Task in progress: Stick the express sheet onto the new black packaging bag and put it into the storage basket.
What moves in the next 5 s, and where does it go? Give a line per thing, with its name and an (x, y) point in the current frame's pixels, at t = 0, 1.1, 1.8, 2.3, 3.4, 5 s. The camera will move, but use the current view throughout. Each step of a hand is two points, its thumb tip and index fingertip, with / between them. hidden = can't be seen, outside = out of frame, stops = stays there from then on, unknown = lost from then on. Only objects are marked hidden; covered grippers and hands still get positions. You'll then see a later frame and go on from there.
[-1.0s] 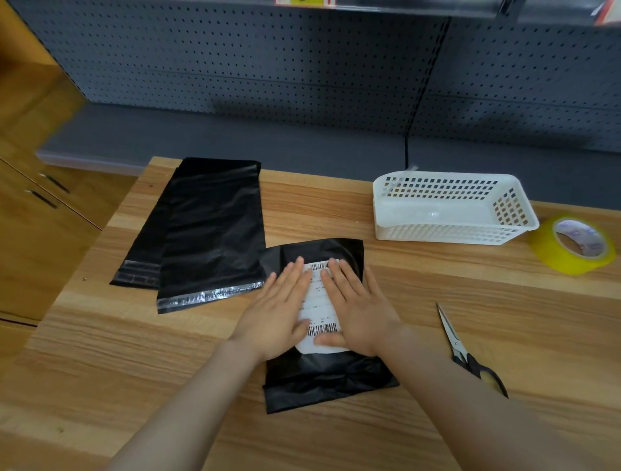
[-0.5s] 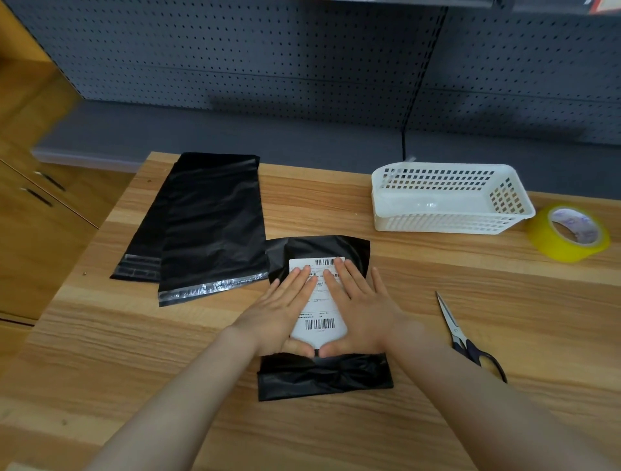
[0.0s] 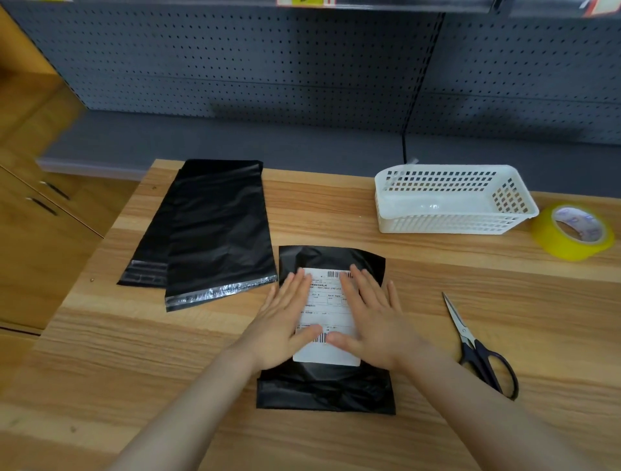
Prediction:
black packaging bag with white shipping label: (327, 327) (328, 318) (400, 168) outside outside outside
left hand: (330, 333)/(309, 270) (273, 295)/(275, 306) (290, 130)/(298, 141) outside outside outside
right hand: (327, 336)/(342, 269) (381, 294)/(377, 304) (512, 117)/(517, 116) outside outside outside

